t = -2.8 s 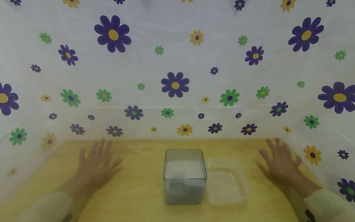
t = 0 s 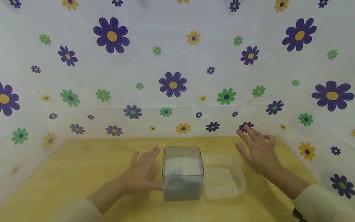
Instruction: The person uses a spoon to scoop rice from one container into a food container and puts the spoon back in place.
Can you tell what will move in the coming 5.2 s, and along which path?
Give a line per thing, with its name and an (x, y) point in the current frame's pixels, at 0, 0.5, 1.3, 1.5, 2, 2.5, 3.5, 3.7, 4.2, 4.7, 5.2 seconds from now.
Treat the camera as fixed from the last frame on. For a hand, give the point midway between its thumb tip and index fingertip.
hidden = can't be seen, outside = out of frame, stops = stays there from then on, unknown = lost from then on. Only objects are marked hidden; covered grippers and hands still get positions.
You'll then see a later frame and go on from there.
translucent plastic scoop: (178, 171) (178, 171) hidden hidden hidden hidden (176, 167) (177, 166) (182, 163) (190, 154) (192, 160)
left hand: (159, 162) (169, 170) stops
right hand: (228, 135) (212, 140) (172, 161) (171, 165) (170, 154) (170, 159) (182, 153) (183, 151) (186, 146) (191, 134) (191, 142)

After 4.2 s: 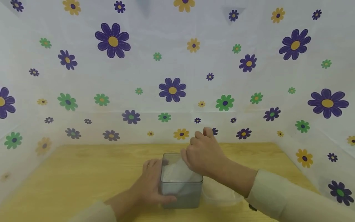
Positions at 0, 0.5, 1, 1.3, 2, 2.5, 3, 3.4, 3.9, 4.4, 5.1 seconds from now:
translucent plastic scoop: (181, 169) (189, 159) (191, 166) (189, 167) (186, 169) (186, 168) (185, 167) (187, 163) (194, 156) (206, 151) (225, 157)
right hand: (185, 151) (190, 139) (191, 147) (190, 153) (190, 157) (191, 157) (192, 156) (195, 154) (202, 148) (216, 146) (233, 152)

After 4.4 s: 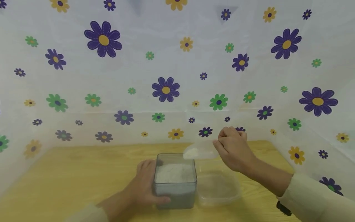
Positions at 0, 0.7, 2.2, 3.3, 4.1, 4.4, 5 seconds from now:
translucent plastic scoop: (200, 151) (219, 156) (217, 164) (198, 143) (180, 160) (176, 164) (174, 168)
right hand: (209, 146) (227, 151) (223, 152) (207, 136) (187, 147) (182, 150) (178, 155)

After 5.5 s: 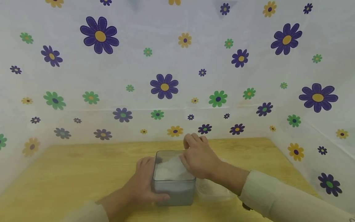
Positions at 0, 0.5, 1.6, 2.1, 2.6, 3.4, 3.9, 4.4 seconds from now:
translucent plastic scoop: (172, 166) (172, 165) (183, 152) (197, 148) (219, 150) (235, 160) (236, 162) (239, 161)
right hand: (180, 156) (180, 154) (192, 145) (206, 144) (225, 147) (239, 155) (241, 156) (243, 154)

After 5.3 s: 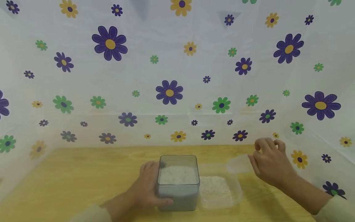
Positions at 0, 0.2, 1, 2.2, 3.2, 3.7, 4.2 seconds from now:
translucent plastic scoop: (239, 164) (233, 160) (196, 158) (176, 173) (181, 167) (184, 164) (199, 161)
right hand: (243, 157) (240, 154) (205, 150) (183, 167) (191, 162) (196, 159) (210, 157)

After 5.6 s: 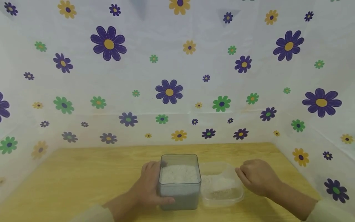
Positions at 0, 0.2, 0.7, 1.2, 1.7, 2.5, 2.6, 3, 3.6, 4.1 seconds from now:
translucent plastic scoop: (225, 179) (226, 180) (228, 179) (223, 162) (202, 154) (185, 161) (183, 163) (181, 168) (180, 171) (181, 172)
right hand: (232, 171) (232, 171) (235, 166) (234, 154) (214, 144) (190, 149) (187, 149) (184, 154) (183, 161) (185, 164)

